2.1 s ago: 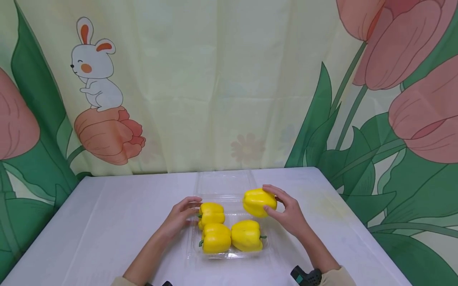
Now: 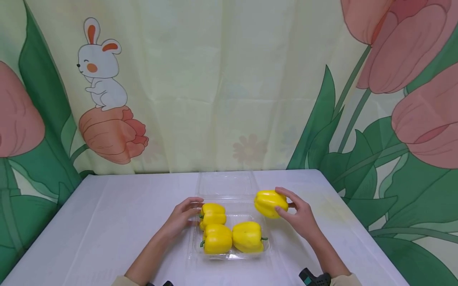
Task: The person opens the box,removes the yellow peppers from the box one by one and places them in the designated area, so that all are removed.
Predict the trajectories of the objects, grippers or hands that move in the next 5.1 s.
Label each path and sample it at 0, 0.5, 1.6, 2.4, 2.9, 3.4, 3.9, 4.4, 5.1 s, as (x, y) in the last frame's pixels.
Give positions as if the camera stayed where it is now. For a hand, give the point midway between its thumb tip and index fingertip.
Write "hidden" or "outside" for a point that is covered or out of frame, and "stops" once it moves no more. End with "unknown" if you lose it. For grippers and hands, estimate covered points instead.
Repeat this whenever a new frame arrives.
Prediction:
yellow bell pepper: (270, 204) (273, 203) (277, 203) (280, 206) (278, 208) (276, 210) stops
right hand: (278, 198) (281, 198) (285, 199) (287, 201) (285, 204) (281, 206) stops

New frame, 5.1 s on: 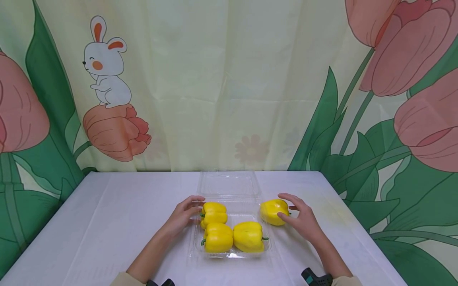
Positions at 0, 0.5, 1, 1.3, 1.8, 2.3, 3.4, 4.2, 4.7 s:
right hand: (281, 205) (279, 206) (277, 207) (276, 208) (274, 209) (270, 211) (258, 224) (254, 229) (252, 233)

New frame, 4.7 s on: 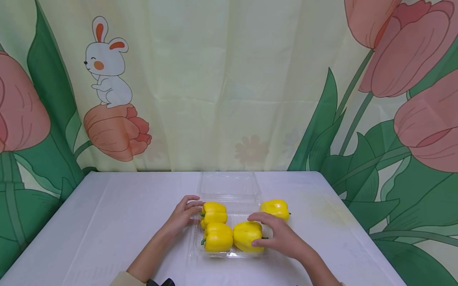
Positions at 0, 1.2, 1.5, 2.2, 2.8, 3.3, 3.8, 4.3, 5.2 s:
yellow bell pepper: (248, 237) (248, 236) (249, 235) (250, 231) (255, 226) (259, 223) (263, 221) (267, 221) (274, 223)

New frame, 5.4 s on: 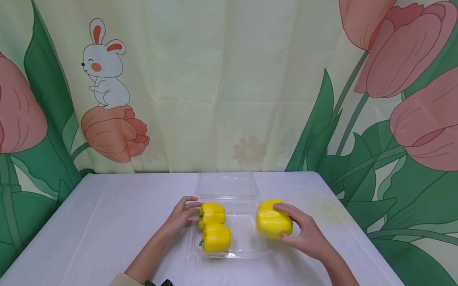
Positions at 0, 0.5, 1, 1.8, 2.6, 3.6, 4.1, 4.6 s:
yellow bell pepper: (274, 223) (279, 225) (284, 229) (287, 233) (284, 232) (280, 232) stops
right hand: (280, 222) (285, 222) (290, 225) (291, 230) (288, 230) (285, 230) (284, 221) (279, 216)

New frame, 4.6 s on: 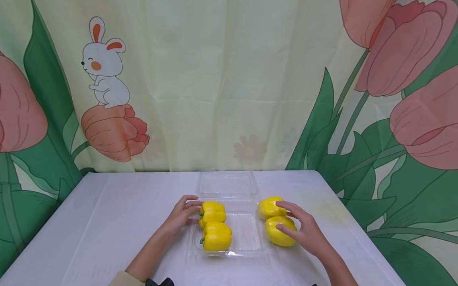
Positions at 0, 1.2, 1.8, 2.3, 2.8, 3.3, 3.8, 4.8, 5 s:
right hand: (279, 215) (265, 216) (260, 217) (256, 218) (252, 219) (248, 221) (245, 222) (236, 226) (234, 226)

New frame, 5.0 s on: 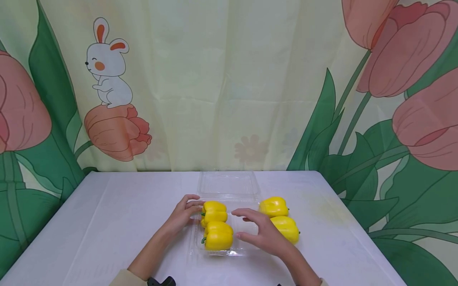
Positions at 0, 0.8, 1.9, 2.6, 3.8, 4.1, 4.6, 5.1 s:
right hand: (236, 226) (228, 228) (222, 234) (221, 234) (222, 233) (223, 233) (226, 233) (228, 232)

